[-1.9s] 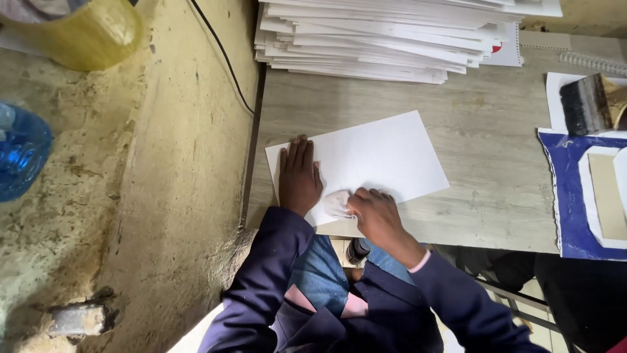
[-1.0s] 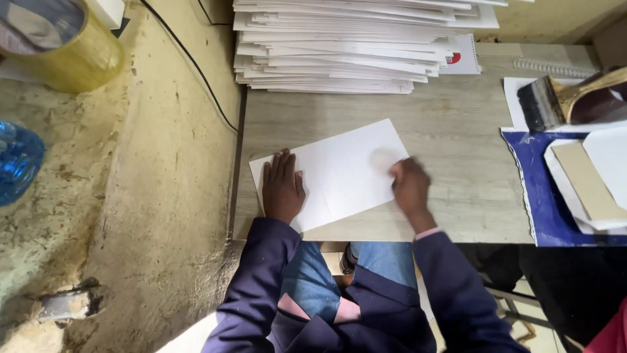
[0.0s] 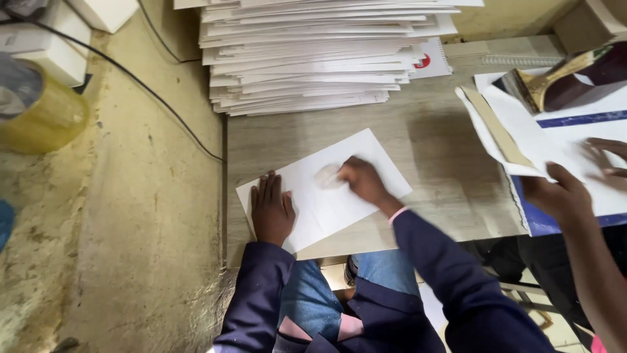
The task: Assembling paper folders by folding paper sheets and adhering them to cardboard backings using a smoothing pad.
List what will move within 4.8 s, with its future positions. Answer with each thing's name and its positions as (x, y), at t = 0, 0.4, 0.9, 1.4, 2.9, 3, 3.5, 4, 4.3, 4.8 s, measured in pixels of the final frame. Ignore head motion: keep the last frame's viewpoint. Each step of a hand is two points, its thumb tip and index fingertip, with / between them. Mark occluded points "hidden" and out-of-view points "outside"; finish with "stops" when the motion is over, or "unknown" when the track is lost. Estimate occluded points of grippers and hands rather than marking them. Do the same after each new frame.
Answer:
white paper-covered cardboard folder: (324, 189) (324, 189) (324, 189) (324, 189) (324, 189) (324, 189) (324, 189) (324, 189) (324, 189) (349, 194)
crumpled white smoothing cloth: (329, 176) (320, 162) (336, 156) (354, 210) (279, 246) (280, 244) (370, 179) (310, 253) (299, 266) (227, 250)
left hand: (289, 191)/(280, 177) (287, 193)/(278, 178) (288, 194)/(279, 178) (292, 196)/(280, 179) (269, 225)/(266, 206) (267, 225)/(265, 206) (268, 224)/(264, 207) (314, 261)/(309, 235) (289, 271)/(294, 263) (217, 263)/(216, 248)
right hand: (341, 175)/(341, 177) (331, 161)/(330, 162) (347, 158)/(347, 161) (371, 213)/(369, 211) (278, 259)/(281, 264) (290, 253)/(287, 253) (383, 186)/(385, 182) (310, 250)/(316, 255) (301, 281)/(302, 234) (363, 248)/(347, 237)

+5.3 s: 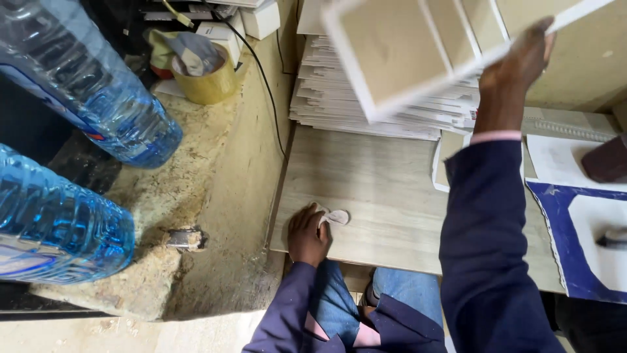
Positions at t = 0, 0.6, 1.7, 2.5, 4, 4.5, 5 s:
crumpled white smoothing cloth: (332, 217) (334, 211) (401, 146) stops
white paper-covered cardboard folder: (449, 157) (479, 165) (424, 252) (395, 241) (372, 226) stops
left hand: (322, 223)/(324, 212) (323, 221)/(324, 211) (367, 222)/(354, 238) (358, 218)/(352, 210) (358, 198)/(361, 189) (366, 196)/(371, 189) (339, 188)/(338, 179)
right hand: (552, 17)/(553, 26) (494, 177)/(528, 180) (460, 244)/(455, 237) (459, 233)/(435, 223) (372, 197)/(379, 185) (377, 204)/(388, 180) (386, 203)/(395, 193)

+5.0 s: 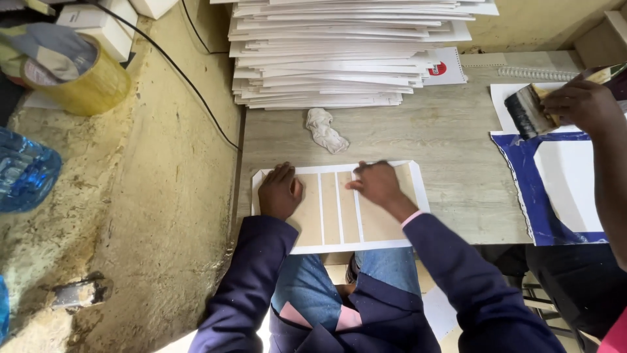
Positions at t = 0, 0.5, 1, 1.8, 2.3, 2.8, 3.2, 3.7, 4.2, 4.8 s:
crumpled white smoothing cloth: (326, 131) (326, 131) (314, 128) (399, 111) (392, 115) stops
white paper-covered cardboard folder: (339, 208) (338, 211) (338, 212) (338, 215) (333, 245) (356, 230) (371, 195) (333, 198) (331, 208) (331, 206)
left hand: (296, 179)/(294, 169) (292, 183)/(293, 177) (292, 183)/(292, 172) (321, 244)/(316, 263) (276, 230)/(268, 225) (323, 243)/(310, 223) (295, 189)/(289, 181) (294, 164)/(293, 157) (329, 181)/(327, 161) (326, 181)/(328, 171)
right hand: (348, 186)/(357, 173) (368, 178)/(395, 164) (330, 151)/(317, 136) (390, 136)/(392, 136) (348, 190)/(344, 164) (338, 184)/(340, 170) (427, 126)/(440, 129) (333, 178)/(344, 158) (333, 183)/(336, 176) (343, 181)/(365, 163)

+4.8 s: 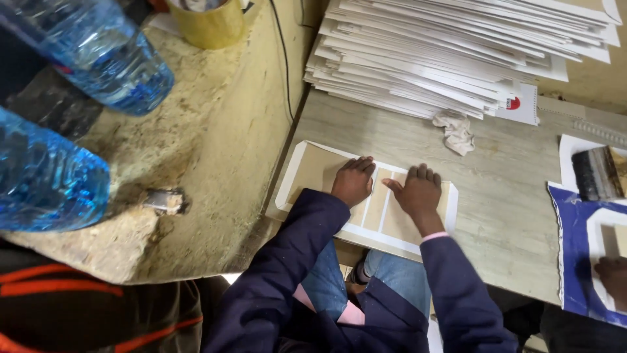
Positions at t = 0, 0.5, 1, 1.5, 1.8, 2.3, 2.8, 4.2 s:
crumpled white smoothing cloth: (455, 131) (455, 131) (455, 131) (379, 142) (365, 144) (377, 150) (376, 154) (375, 129)
white paper-covered cardboard folder: (367, 201) (370, 201) (369, 200) (370, 198) (370, 203) (366, 203) (366, 204) (368, 222)
left hand: (371, 175)/(375, 166) (337, 163)/(336, 155) (334, 163)/(334, 155) (334, 161)/(334, 155) (335, 162)/(339, 152) (331, 163)/(335, 156) (331, 165)/(334, 159) (334, 180)/(331, 166)
right hand: (387, 180)/(413, 170) (403, 183)/(433, 173) (424, 156)/(425, 153) (381, 163)/(387, 148) (368, 166)/(365, 159) (376, 176)/(376, 165) (380, 178)/(379, 171) (421, 168)/(416, 173)

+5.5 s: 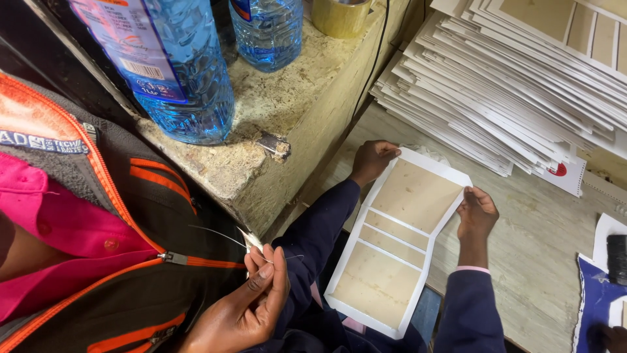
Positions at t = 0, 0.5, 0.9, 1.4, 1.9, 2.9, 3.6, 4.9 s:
crumpled white smoothing cloth: (431, 154) (431, 154) (431, 154) (431, 154) (431, 154) (431, 154) (407, 176) hidden
white paper-covered cardboard folder: (394, 239) (393, 241) (392, 240) (394, 239) (392, 244) (394, 249) (392, 252) (479, 244)
left hand: (398, 151)/(398, 150) (397, 153)/(398, 153) (392, 157)/(394, 156) (394, 155)/(398, 158) (396, 158)/(392, 165) (396, 185)/(397, 175) (392, 183)/(391, 175) (387, 167)/(393, 167)
right hand: (469, 191)/(469, 187) (471, 193)/(464, 186) (468, 192)/(465, 189) (473, 191)/(469, 188) (465, 195)/(459, 192) (411, 197)/(433, 184) (417, 187)/(418, 182) (611, 221)/(606, 205)

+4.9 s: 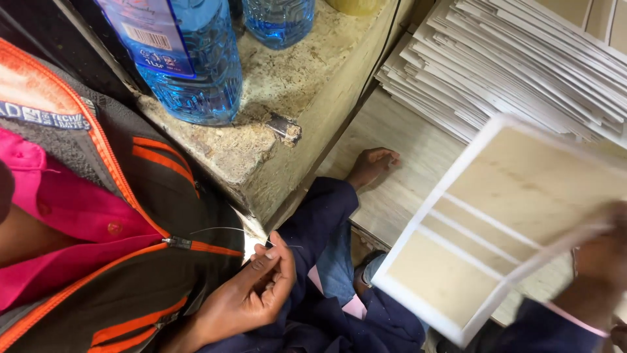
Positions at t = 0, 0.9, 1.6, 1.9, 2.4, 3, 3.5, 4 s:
crumpled white smoothing cloth: hidden (494, 188) (494, 188) (494, 188) (494, 188) (494, 188) (494, 188) (465, 180)
white paper-covered cardboard folder: (480, 235) (415, 253) (414, 251) (417, 254) (411, 252) (400, 244) (402, 247) (406, 247)
left hand: (393, 157)/(399, 156) (413, 169)/(415, 166) (408, 166)/(412, 162) (413, 168)/(416, 165) (410, 162)/(415, 162) (416, 181)/(415, 180) (417, 183)/(423, 175) (419, 185)/(426, 176)
right hand: (614, 216)/(609, 200) (493, 202)/(495, 202) (495, 201)/(492, 206) (500, 204)/(499, 206) (486, 201)/(478, 197) (416, 184)/(433, 175) (430, 193)/(454, 195) (468, 181)/(467, 171)

